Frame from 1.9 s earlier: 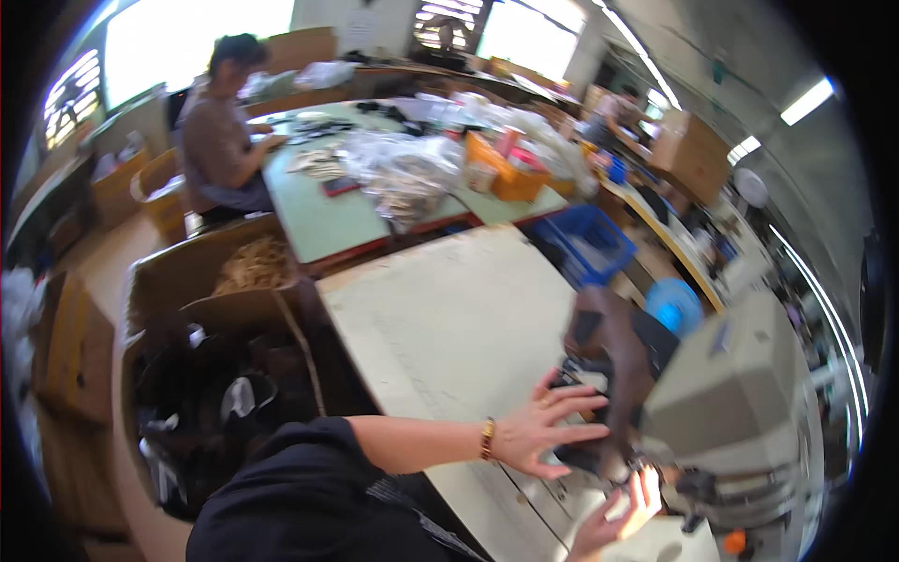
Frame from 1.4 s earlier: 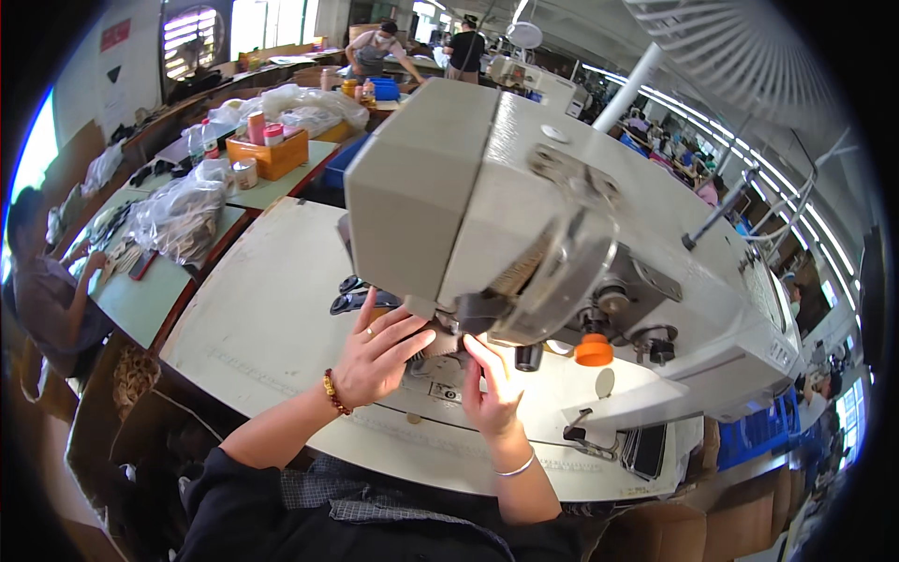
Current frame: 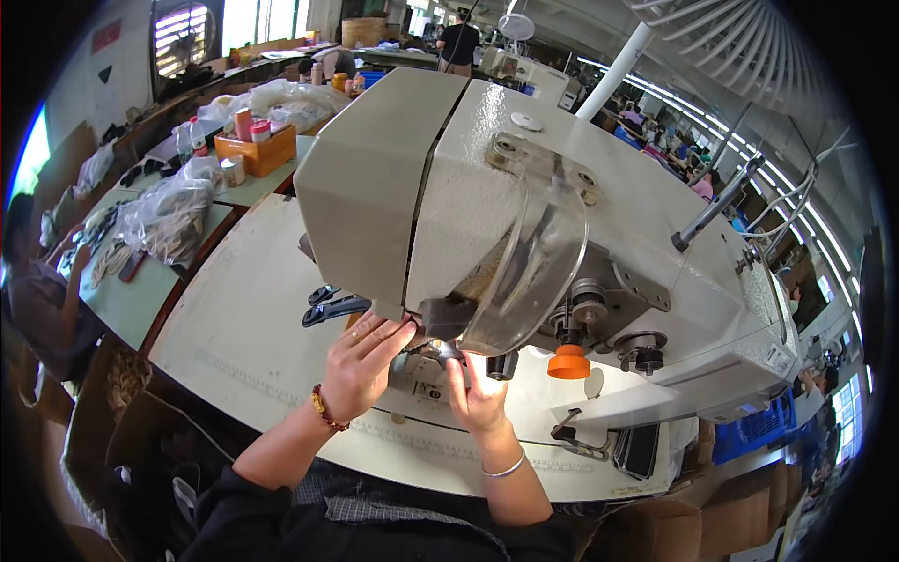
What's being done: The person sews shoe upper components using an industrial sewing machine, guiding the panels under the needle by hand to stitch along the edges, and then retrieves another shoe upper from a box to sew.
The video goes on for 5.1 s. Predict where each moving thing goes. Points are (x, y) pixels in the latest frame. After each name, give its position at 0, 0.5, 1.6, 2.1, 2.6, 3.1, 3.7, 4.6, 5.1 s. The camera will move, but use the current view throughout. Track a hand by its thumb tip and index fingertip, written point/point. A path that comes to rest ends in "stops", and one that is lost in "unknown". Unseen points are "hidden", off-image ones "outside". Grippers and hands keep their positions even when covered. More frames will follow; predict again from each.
brown and black shoe upper: (337, 303) (326, 305) (298, 343) (300, 337) (299, 330) (300, 339) (312, 347) (379, 429) (390, 425)
left hand: (390, 348)/(408, 330) (394, 363)/(410, 338) (409, 364)/(417, 343) (408, 358)/(415, 340) (410, 347)/(412, 333) (413, 345)/(412, 331) (390, 391)/(408, 342) (417, 339)/(424, 307) (415, 341)/(427, 321)
right hand: (453, 364)/(454, 350) (452, 365)/(452, 351) (395, 395)/(387, 393) (389, 391)/(383, 391) (393, 380)/(387, 380) (407, 378)/(399, 363) (417, 371)/(405, 360) (458, 371)/(461, 340) (468, 360)/(468, 338)

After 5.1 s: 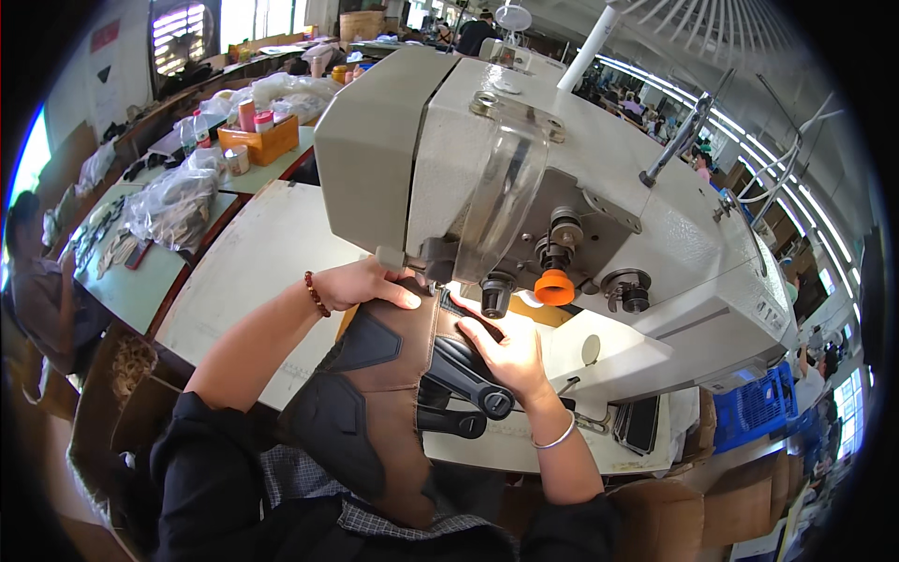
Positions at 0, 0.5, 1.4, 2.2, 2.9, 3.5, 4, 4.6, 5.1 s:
brown and black shoe upper: (391, 391) (389, 395) (387, 383) (378, 382) (320, 303) (341, 323) (322, 302) (306, 302) (304, 297)
left hand: (414, 306)/(426, 290) (416, 300)/(426, 290) (416, 295)/(421, 286) (414, 287)/(430, 273) (395, 358)/(410, 309) (452, 368)/(431, 318) (419, 355)/(420, 313) (419, 369)/(425, 335) (416, 361)/(424, 327)
right hand: (466, 326)/(465, 305) (466, 322)/(468, 307) (472, 322)/(476, 327) (466, 322)/(469, 315) (411, 366)/(409, 349) (446, 378)/(438, 353) (412, 375)/(404, 378) (403, 395)/(396, 398) (401, 386)/(391, 387)

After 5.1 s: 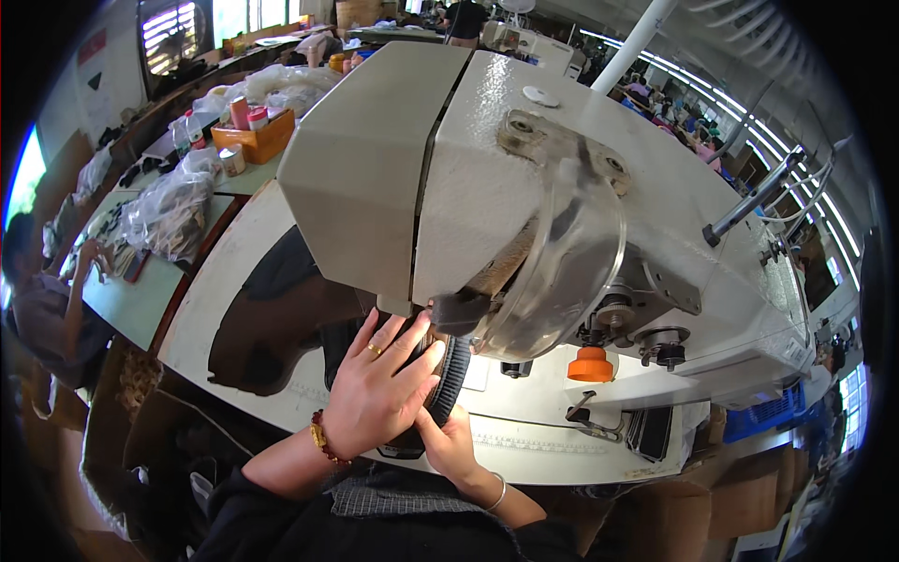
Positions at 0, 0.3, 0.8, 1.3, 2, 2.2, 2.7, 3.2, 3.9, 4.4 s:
brown and black shoe upper: (306, 320) (308, 312) (305, 312) (301, 312) (308, 310) (312, 309) (311, 309) (310, 309) (308, 310) (316, 294)
left hand: (429, 386)/(437, 352) (430, 382)/(436, 350) (428, 371)/(428, 348) (430, 356)/(427, 344) (426, 345)/(427, 336) (427, 340)/(422, 336) (433, 347)/(421, 334) (429, 345)/(422, 331) (393, 358)/(422, 320) (377, 326)/(373, 322)
right hand: (413, 408)/(403, 408) (412, 403)/(402, 402) (415, 392)/(404, 388) (423, 383)/(415, 365) (430, 370)/(430, 354) (430, 370)/(431, 353) (431, 372)/(431, 348) (436, 367)/(428, 350) (459, 355)/(445, 345) (465, 356)/(456, 354)

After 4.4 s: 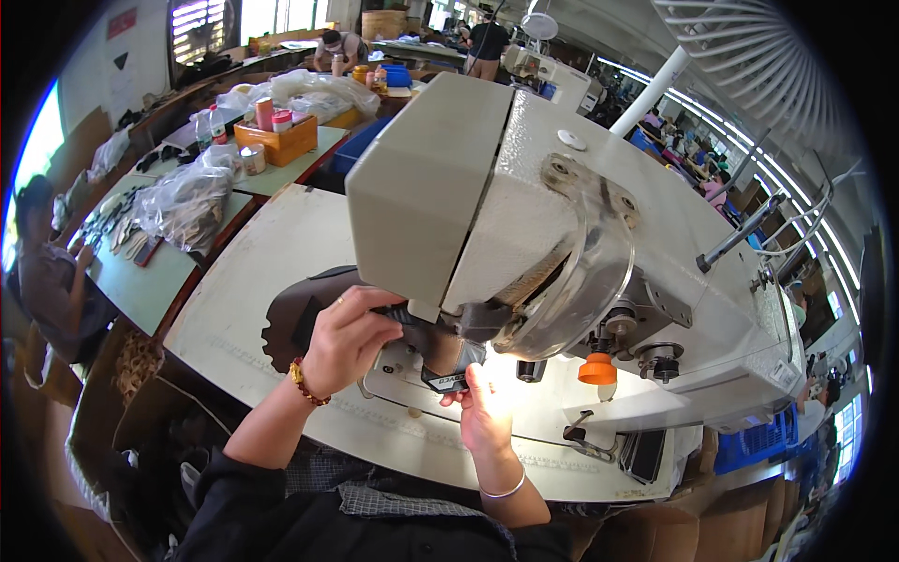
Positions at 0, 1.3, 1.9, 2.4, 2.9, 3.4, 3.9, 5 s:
brown and black shoe upper: (334, 298) (331, 306) (371, 313) (398, 308) (391, 312) (356, 318) (349, 310) (351, 278)
left hand: (391, 333)/(389, 329) (401, 290)/(400, 292) (331, 419)/(325, 416) (293, 440)/(291, 437) (326, 472)/(327, 442) (404, 357)/(430, 372) (432, 341)/(430, 361) (450, 333)/(453, 333)
right hand: (472, 368)/(463, 367) (494, 360)/(481, 360) (500, 357)/(479, 360) (508, 375)/(506, 357) (502, 371)/(500, 354) (478, 360)/(465, 369) (471, 383)/(460, 367) (477, 361)/(472, 337)

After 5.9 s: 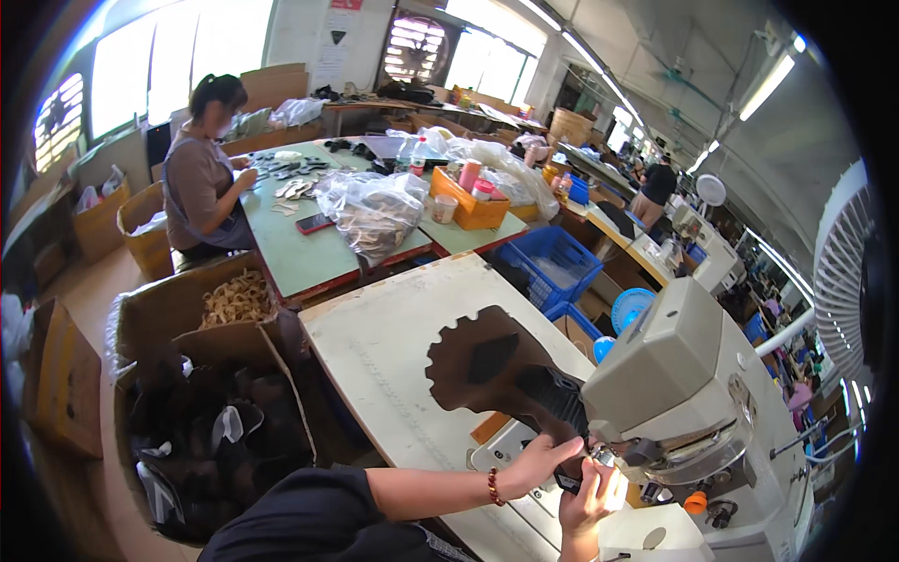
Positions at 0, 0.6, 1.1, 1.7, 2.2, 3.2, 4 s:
brown and black shoe upper: (517, 379) (535, 376) (531, 378) (529, 382) (527, 375) (522, 370) (520, 369)
right hand: (582, 474)/(589, 462) (584, 461)/(595, 457) (583, 456)/(589, 457) (584, 458)/(599, 460) (586, 466)/(596, 459) stops

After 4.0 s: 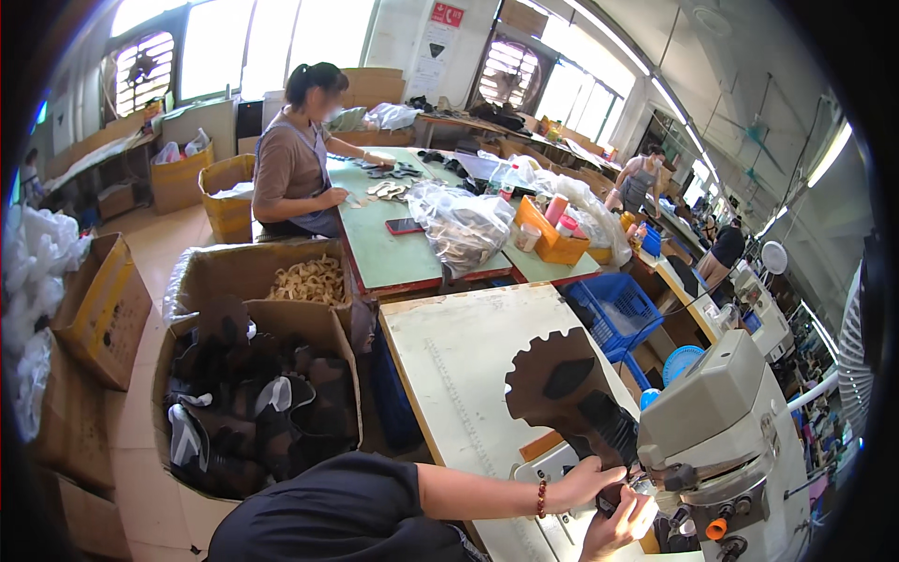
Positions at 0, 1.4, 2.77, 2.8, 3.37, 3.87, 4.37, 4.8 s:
brown and black shoe upper: (580, 399) (578, 405) (559, 399) (559, 400) (556, 396) (545, 394) (533, 386) (547, 388)
left hand: (621, 473)/(608, 482) (623, 477)/(614, 487) (603, 469)/(604, 475) (602, 468)/(603, 473) (595, 470)/(597, 469) (597, 467)/(603, 462) stops
right hand: (621, 498)/(630, 490) (606, 509)/(623, 500) (590, 520)/(602, 507) (590, 519)/(601, 507) (593, 515)/(604, 506) (577, 517)/(599, 503) (595, 529)/(590, 499) (593, 510)/(617, 495)

